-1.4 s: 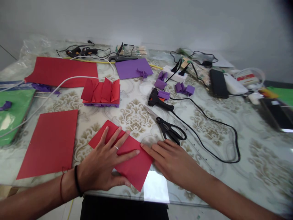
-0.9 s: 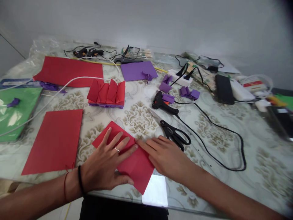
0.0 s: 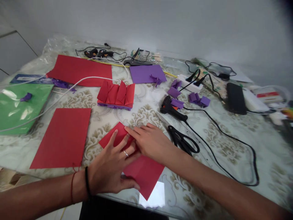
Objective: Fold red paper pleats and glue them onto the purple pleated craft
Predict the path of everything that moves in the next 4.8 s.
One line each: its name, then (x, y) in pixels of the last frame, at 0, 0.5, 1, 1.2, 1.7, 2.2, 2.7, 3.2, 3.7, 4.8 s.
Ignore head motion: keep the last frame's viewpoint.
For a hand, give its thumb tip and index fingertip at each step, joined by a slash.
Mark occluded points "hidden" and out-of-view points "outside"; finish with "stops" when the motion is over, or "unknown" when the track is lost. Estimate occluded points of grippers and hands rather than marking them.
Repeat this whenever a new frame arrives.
folded red paper sheet: (133, 159) (133, 158) (132, 159) (132, 158) (137, 158) (148, 156) (144, 156) (142, 157) stops
left hand: (142, 190)/(143, 151) (142, 190)/(146, 150) (132, 164)/(135, 151) (131, 161)/(135, 149) (129, 155)/(134, 148) (132, 168)/(139, 159) (137, 159)/(137, 161) (132, 161)/(144, 161) (131, 164)/(144, 163) (136, 159)/(138, 159)
right hand: (136, 139)/(126, 128) (129, 132)/(120, 123) (141, 144)/(137, 141) (152, 154)/(147, 150) (183, 178)/(173, 175) (172, 166)/(164, 147) (164, 156)/(160, 159) (157, 171)/(152, 158) (159, 176)/(147, 163) (158, 175)/(147, 165)

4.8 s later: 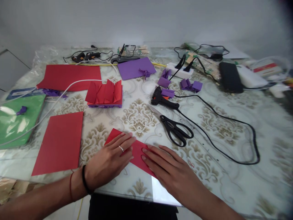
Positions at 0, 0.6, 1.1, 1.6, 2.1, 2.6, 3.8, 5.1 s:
left hand: (130, 154)/(133, 154) (128, 156)/(142, 150) (126, 154)/(145, 153) (128, 157)/(146, 157) (129, 157)/(145, 157) (130, 162)/(143, 152) (121, 154)/(131, 148) (136, 173)/(144, 151)
right hand: (153, 167)/(142, 158) (164, 170)/(152, 163) (168, 170)/(159, 164) (176, 173)/(166, 167) (160, 176)/(151, 164) (155, 173)/(147, 161) (157, 171)/(146, 159) (173, 170)/(155, 159)

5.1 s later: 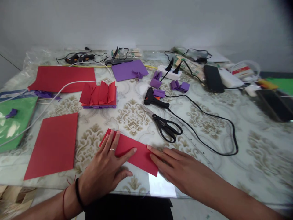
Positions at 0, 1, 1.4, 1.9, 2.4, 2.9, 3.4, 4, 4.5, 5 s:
left hand: (130, 170)/(137, 149) (131, 173)/(137, 149) (132, 175)/(137, 148) (134, 175)/(137, 147) (134, 174)/(136, 146) (135, 175)/(136, 148) (134, 175)/(136, 148) (125, 147)/(128, 136) (127, 146)/(138, 134) (127, 146)/(135, 137)
right hand: (165, 165)/(149, 156) (165, 157)/(152, 149) (149, 150)/(138, 142) (135, 145)/(126, 138) (132, 142)/(120, 135) (127, 140)/(114, 132) (123, 139)/(111, 131) (138, 146)/(129, 139) (149, 150)/(141, 145) (164, 154)/(157, 153)

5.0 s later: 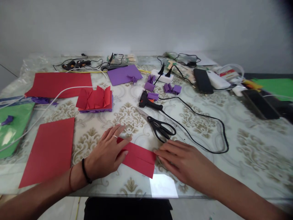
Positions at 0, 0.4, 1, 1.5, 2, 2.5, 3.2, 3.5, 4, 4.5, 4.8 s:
folded red paper sheet: (130, 155) (126, 153) (125, 153) (124, 148) (123, 147) (140, 121) (118, 128) (122, 136) (129, 136) (126, 137) (127, 144)
left hand: (124, 149)/(131, 139) (121, 145)/(122, 145) (120, 143)/(121, 148) (118, 139)/(118, 144) (110, 140)/(112, 144) (99, 119)/(100, 123) (123, 133)/(123, 140) (124, 136)/(119, 146) (122, 128)/(128, 128) (122, 129)/(123, 126) (124, 132)/(129, 127)
right hand: (158, 155)/(152, 154) (132, 144)/(130, 145) (135, 145)/(131, 147) (136, 137)/(132, 137) (131, 139)/(129, 143) (151, 116)/(151, 121) (130, 133)/(127, 123) (131, 131)/(126, 124) (133, 127)/(130, 123) (132, 130)/(132, 118) (129, 132)/(132, 135)

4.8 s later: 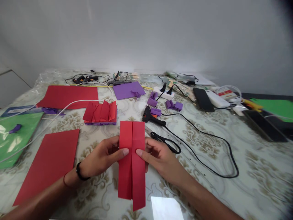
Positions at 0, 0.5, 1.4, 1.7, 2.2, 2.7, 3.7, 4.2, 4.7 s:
folded red paper sheet: (132, 161) (135, 168) (129, 173) (122, 180) (125, 181) (128, 175) (126, 167) (126, 170) (125, 176)
left hand: (129, 148)/(134, 143) (126, 147)/(121, 135) (130, 153)/(132, 153) (130, 154)/(130, 159) (128, 150)/(128, 155) (131, 153)/(131, 156) (129, 158)/(112, 170) (130, 158)/(113, 174) (132, 162)/(117, 176)
right hand: (135, 149)/(137, 152) (140, 145)/(144, 141) (136, 153)/(138, 154) (132, 155)/(133, 158) (132, 152)/(134, 161) (139, 144)/(137, 151) (137, 150)/(136, 154) (135, 150)/(134, 157) (132, 154)/(131, 161)

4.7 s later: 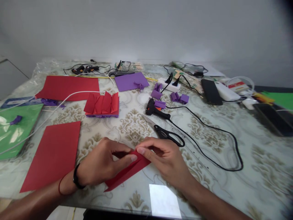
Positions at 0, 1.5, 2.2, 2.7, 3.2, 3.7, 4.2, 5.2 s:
folded red paper sheet: (128, 168) (136, 149) (133, 160) (131, 158) (130, 159) (134, 162) (135, 165) (127, 152)
left hand: (136, 154)/(120, 168) (121, 139)/(129, 123) (124, 142)/(129, 148) (135, 150)/(131, 150) (135, 155)/(126, 162) (136, 157)/(118, 163) (135, 154)/(115, 161) (132, 146)/(130, 149)
right hand: (136, 147)/(135, 154) (141, 137)/(143, 144) (145, 144)/(138, 146) (138, 142)/(137, 143) (137, 143)/(135, 145) (138, 143)/(135, 145) (136, 145)/(134, 148) (136, 142)/(139, 151)

